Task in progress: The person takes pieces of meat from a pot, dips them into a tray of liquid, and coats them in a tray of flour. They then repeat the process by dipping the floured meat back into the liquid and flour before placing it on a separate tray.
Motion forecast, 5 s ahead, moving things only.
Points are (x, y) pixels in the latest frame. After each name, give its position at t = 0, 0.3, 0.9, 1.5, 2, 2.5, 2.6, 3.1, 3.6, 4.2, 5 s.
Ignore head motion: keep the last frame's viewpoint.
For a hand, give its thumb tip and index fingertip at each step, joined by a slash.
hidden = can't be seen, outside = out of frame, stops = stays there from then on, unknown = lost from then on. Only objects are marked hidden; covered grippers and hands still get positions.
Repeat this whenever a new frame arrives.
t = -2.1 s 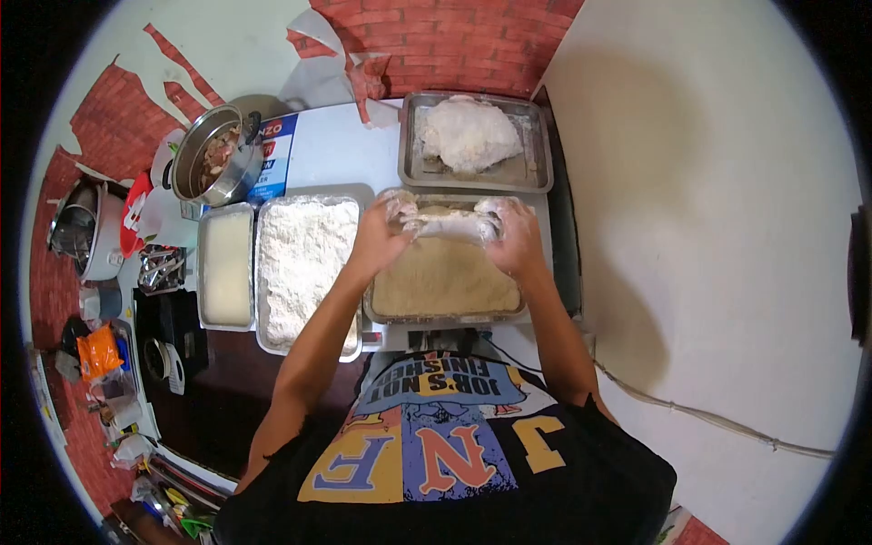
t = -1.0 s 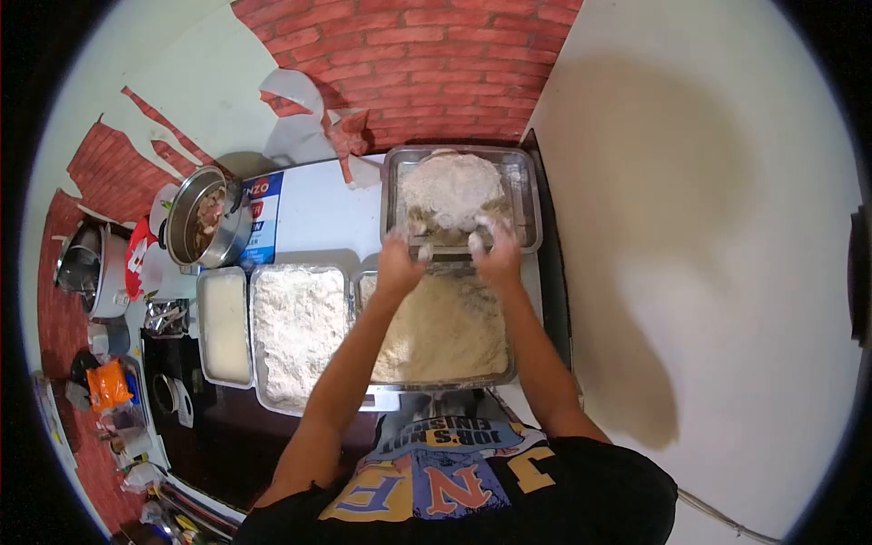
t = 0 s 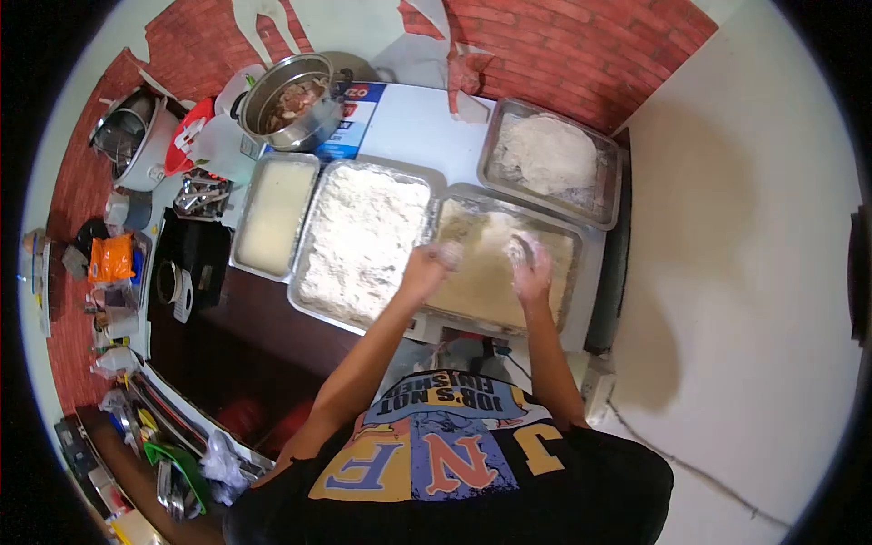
slice of marinated meat: hidden hidden hidden hidden hidden (302, 83) (299, 78) (312, 82) (314, 76) (286, 75) (287, 78)
left hand: (451, 243)/(461, 240) (456, 290)/(460, 271) (361, 250)/(361, 230) (223, 137)/(225, 121) (209, 214)/(210, 203) (202, 211)/(205, 206) (202, 208)/(206, 202) (205, 210)/(209, 197) (211, 200)/(214, 190) (257, 80)/(269, 70) (255, 76)/(265, 73)
right hand: (511, 245)/(515, 232) (492, 279)/(502, 261) (477, 279)/(488, 264) (275, 93)/(277, 79) (302, 107)/(309, 94) (281, 83)/(284, 75) (281, 76)/(283, 66) (290, 81)/(292, 71) (292, 78)/(299, 58) (256, 74)/(259, 60) (268, 67)/(279, 64)

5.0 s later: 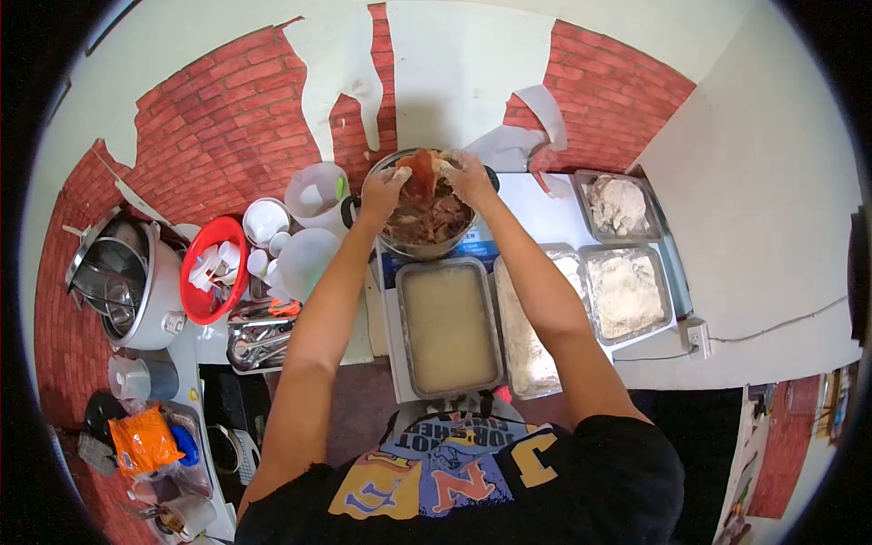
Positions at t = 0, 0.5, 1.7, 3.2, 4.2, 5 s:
slice of marinated meat: (421, 177) (428, 159) (542, 314) (537, 312) (546, 302) (536, 299)
left hand: (406, 173)/(408, 171) (407, 154)/(407, 146) (538, 323)/(535, 301) (529, 280)/(526, 273) (534, 320)/(533, 301) (538, 320)/(533, 303)
right hand: (438, 164)/(439, 160) (459, 140)/(461, 129) (576, 325)/(580, 307) (545, 276)/(541, 268) (572, 302)/(566, 288) (642, 236)/(634, 229)

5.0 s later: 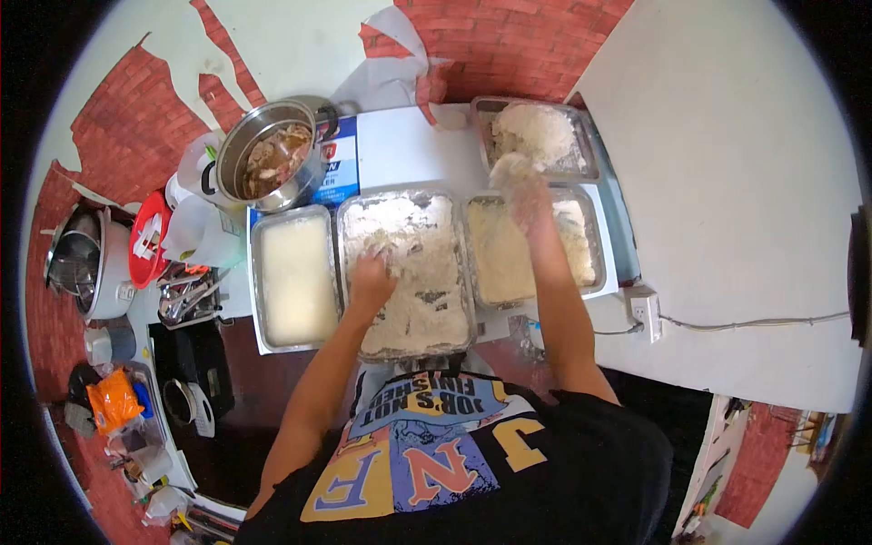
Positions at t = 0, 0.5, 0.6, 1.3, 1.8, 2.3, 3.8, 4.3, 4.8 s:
slice of marinated meat: (399, 249) (403, 271) (406, 272) (404, 264) (398, 271) (385, 272) (399, 249) (405, 317) (400, 282)
left hand: (393, 274)/(386, 253) (392, 284)/(381, 258) (401, 285)/(393, 262) (400, 265)/(391, 251) (373, 257)/(385, 251) (356, 255)/(378, 249) (381, 255)/(380, 240) (392, 341)/(381, 309) (383, 293)/(380, 285)
right hand: (522, 167)/(510, 158) (428, 284)/(415, 261) (427, 286)/(410, 259) (426, 281)/(416, 247) (411, 278)/(408, 253) (405, 267)/(400, 248) (410, 250)/(410, 239) (426, 330)/(424, 302) (406, 282)/(412, 274)

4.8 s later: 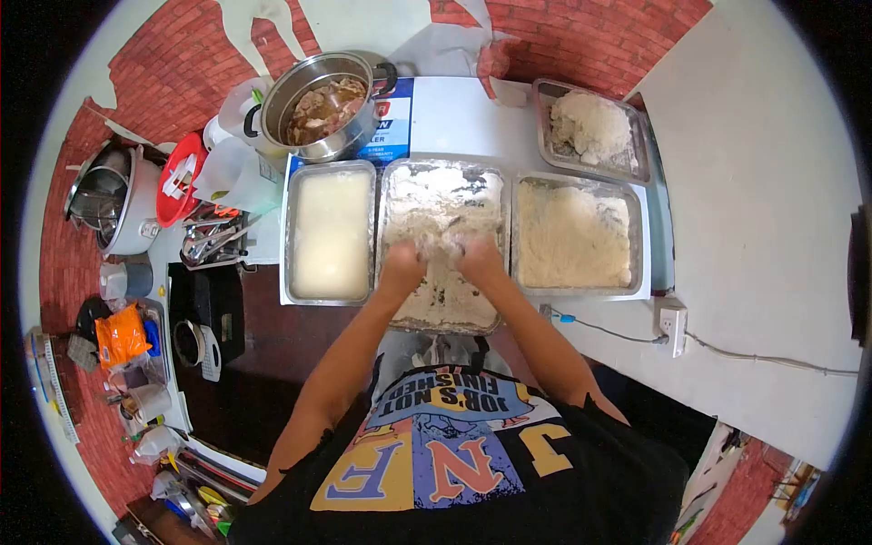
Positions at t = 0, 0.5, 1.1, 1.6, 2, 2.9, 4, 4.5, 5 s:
slice of marinated meat: (439, 251) (442, 236) (440, 246) (439, 232) (437, 239) (428, 263) (431, 275) (442, 269) (447, 271)
left hand: (420, 259)/(418, 250) (423, 252)/(425, 211) (415, 253)/(425, 229) (423, 230)/(425, 212) (421, 254)/(418, 232) (417, 266)/(409, 250) (416, 278)/(416, 263) (428, 270)/(425, 251) (432, 278)/(429, 256)
right hand: (447, 251)/(454, 243) (457, 243)/(461, 216) (460, 258)/(457, 232) (458, 234)/(466, 216) (454, 245)/(456, 217) (442, 264)/(445, 258) (444, 280)/(444, 270) (454, 279)/(450, 244) (462, 272)/(464, 249)

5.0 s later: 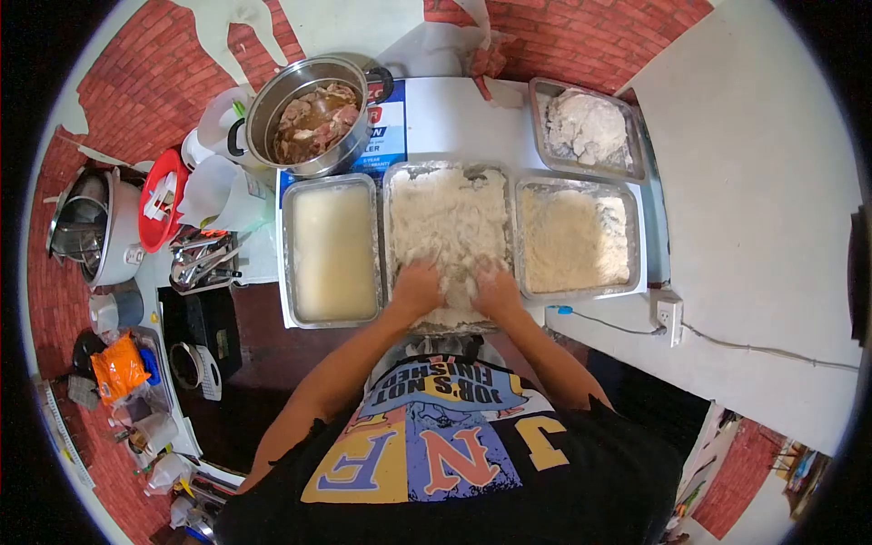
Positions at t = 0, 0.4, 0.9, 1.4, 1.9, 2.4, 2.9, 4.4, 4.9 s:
slice of marinated meat: (456, 283) (453, 223) (453, 211) (456, 212) (457, 221) (460, 203) (447, 225) (433, 252) (440, 264)
left hand: (442, 291)/(436, 270) (436, 234)/(431, 216) (435, 234)/(438, 209) (440, 220)/(437, 189) (441, 219)/(438, 193) (433, 215)/(441, 181) (416, 245)/(415, 230) (420, 260)/(416, 244) (423, 260)/(416, 239)
right hand: (471, 284)/(472, 261) (466, 230)/(467, 205) (469, 230)/(464, 207) (473, 224)/(479, 197) (477, 222)/(480, 201) (483, 219)/(493, 194) (470, 246)/(469, 226) (446, 265)/(438, 237) (462, 284)/(459, 267)

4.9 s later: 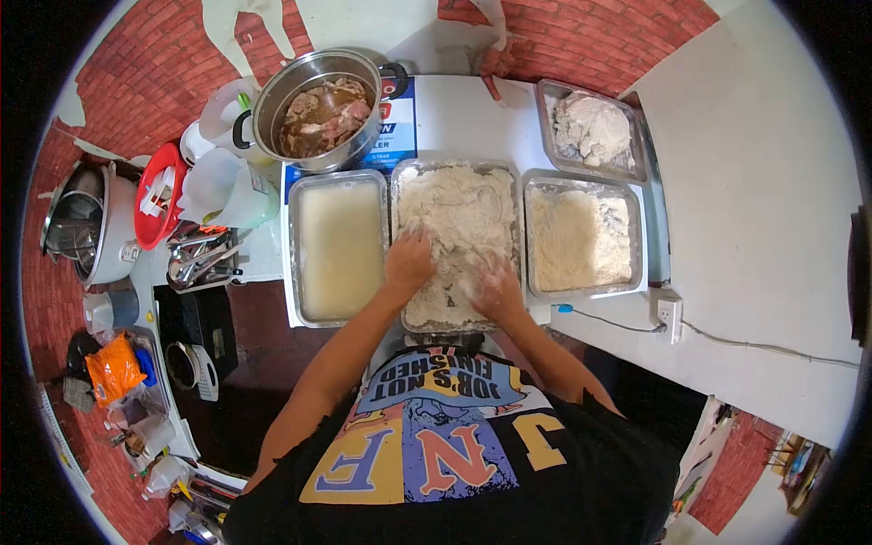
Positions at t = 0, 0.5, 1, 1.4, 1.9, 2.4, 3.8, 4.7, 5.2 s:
slice of marinated meat: (451, 262) (453, 252) (445, 242) (449, 236) (457, 185) (466, 178) (456, 220) (457, 221) (458, 232)
left hand: (433, 258)/(426, 236) (432, 259)/(430, 231) (431, 258)/(429, 233) (434, 260)/(428, 233) (451, 203)/(444, 175) (431, 191)/(431, 168) (443, 229)/(443, 225) (447, 237)/(435, 198) (443, 235)/(433, 213)
right hand: (474, 282)/(471, 265) (473, 249)/(471, 234) (443, 229)/(456, 195) (469, 227)/(478, 194) (469, 192)/(472, 177) (500, 190)/(497, 163) (462, 231)/(461, 212) (464, 248)/(472, 216) (472, 265)/(479, 230)

